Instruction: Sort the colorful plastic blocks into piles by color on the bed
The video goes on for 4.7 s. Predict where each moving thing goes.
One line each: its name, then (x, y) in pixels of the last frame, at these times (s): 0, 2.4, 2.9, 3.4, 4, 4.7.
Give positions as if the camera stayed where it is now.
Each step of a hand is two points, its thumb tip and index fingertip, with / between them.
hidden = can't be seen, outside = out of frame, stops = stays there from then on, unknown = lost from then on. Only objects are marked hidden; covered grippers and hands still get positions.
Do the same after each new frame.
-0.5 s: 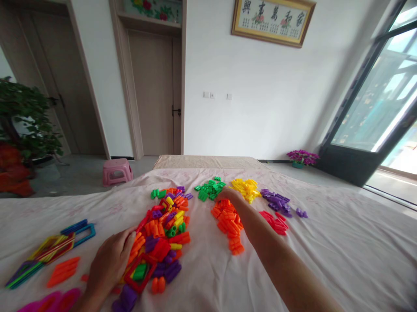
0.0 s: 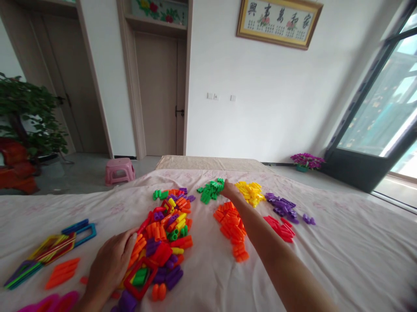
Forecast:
pile of orange blocks: (232, 226) (232, 226) (232, 226) (233, 224) (239, 231) (239, 231)
right hand: (220, 191)/(222, 185) (268, 209)/(268, 202) (264, 217)/(263, 212) (226, 253)/(226, 221) (203, 230)/(201, 226) (191, 232)/(189, 232)

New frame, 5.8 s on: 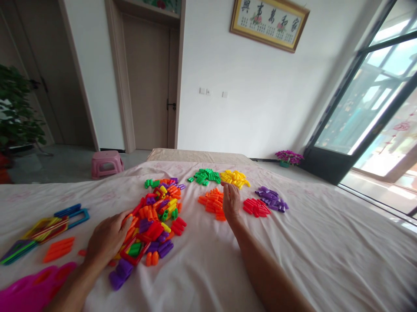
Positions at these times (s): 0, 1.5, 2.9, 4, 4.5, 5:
red ridged block: (179, 226) (233, 189) hidden hidden hidden hidden
small orange peg block: hidden (178, 222) (183, 215) (221, 217) hidden hidden
small green block: hidden (174, 214) (174, 214) (176, 218) (199, 192) hidden
right hand: (226, 186)/(219, 185) (236, 184)/(232, 183) (183, 216)/(185, 215) (179, 221)/(175, 218) (202, 191)/(200, 189) (193, 192)/(187, 187)

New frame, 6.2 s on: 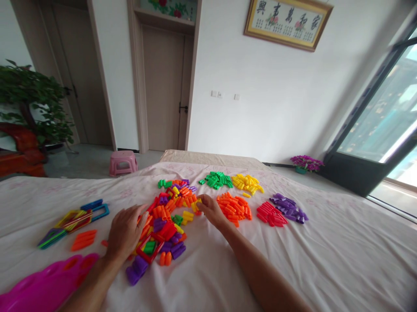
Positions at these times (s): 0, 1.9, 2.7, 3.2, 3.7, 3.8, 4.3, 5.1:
yellow ridged block: (188, 216) (188, 216) (196, 206) (255, 191) hidden hidden hidden hidden
left hand: (146, 214)/(148, 206) (141, 213)/(144, 217) stops
right hand: (196, 205)/(195, 203) (231, 185)/(229, 180) (196, 207)/(196, 209) (250, 187)/(251, 193) (251, 190)/(250, 186) (237, 190)/(234, 186) (196, 215)/(192, 210) (228, 193)/(228, 187)

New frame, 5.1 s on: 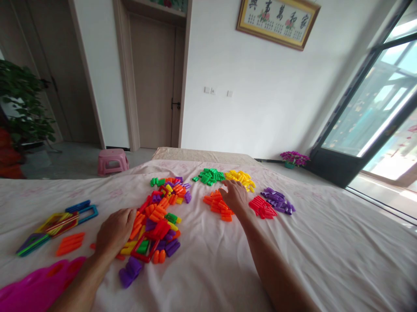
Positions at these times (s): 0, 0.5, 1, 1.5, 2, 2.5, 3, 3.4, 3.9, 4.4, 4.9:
purple ridged block: (188, 198) (187, 198) (190, 204) (190, 210) (267, 193) hidden hidden hidden hidden hidden hidden
heap of mixed-color blocks: (157, 222) (157, 222) (157, 222) (157, 222) (157, 222) (157, 222) (156, 221) (161, 211) (167, 200) (164, 202) (164, 202)
red square magnetic tile: (144, 248) (144, 248) (144, 248) (144, 248) (144, 248) (144, 248) (116, 231) (122, 220) (122, 220) (124, 213) (128, 211)
thin orange stick: hidden hidden hidden hidden hidden hidden (89, 254) (110, 247) (134, 243) stops
left hand: (133, 211)/(136, 214) (133, 211)/(136, 215) (133, 211)/(136, 215) (133, 212)/(136, 217) (133, 213)/(135, 220) (129, 209)/(134, 207) (147, 243)/(143, 220) (166, 239)/(160, 213) (174, 213)/(166, 199) (128, 214)/(125, 208) (130, 216)/(129, 208)
right hand: (221, 189)/(221, 183) (187, 211)/(183, 194) (191, 206)/(188, 204) (190, 216)/(188, 211) (266, 196)/(270, 188) (219, 210)/(212, 202) (187, 222)/(183, 217) (188, 223)/(183, 217) (194, 218)/(190, 209) (192, 214)/(189, 214) (214, 195)/(211, 194)

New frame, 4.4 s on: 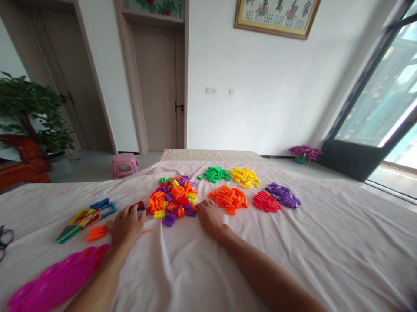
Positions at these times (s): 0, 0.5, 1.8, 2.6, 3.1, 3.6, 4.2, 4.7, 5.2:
purple ridged block: (190, 212) (190, 212) (221, 187) hidden hidden hidden hidden hidden hidden
purple ridged block: hidden hidden (190, 211) (190, 211) (190, 211) (190, 211) (194, 209) (261, 182) hidden
right hand: (197, 209)/(195, 209) (217, 191)/(215, 190) (221, 188)/(222, 189) (258, 184)/(257, 181) (196, 216)/(190, 207) (191, 216)/(190, 210) (198, 211)/(195, 209) (262, 180)/(262, 182) (249, 185)/(249, 180)

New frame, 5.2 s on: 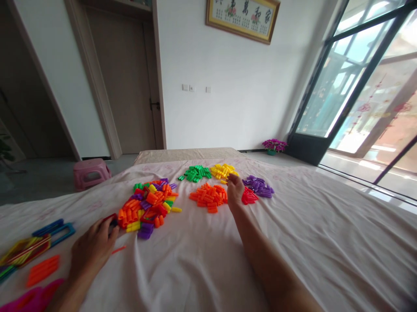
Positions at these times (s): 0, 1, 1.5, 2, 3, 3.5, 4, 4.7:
small yellow peg block: (176, 210) (182, 209) (223, 178) hidden hidden hidden hidden hidden
small yellow block: hidden hidden (167, 206) (167, 206) (170, 203) (217, 175) hidden hidden
right hand: (229, 181)/(228, 176) (185, 212)/(179, 209) (222, 179)/(222, 177) (221, 181)/(221, 177) (170, 213)/(166, 206) (215, 176)/(216, 172) (221, 177)/(220, 173) (174, 213)/(171, 212)

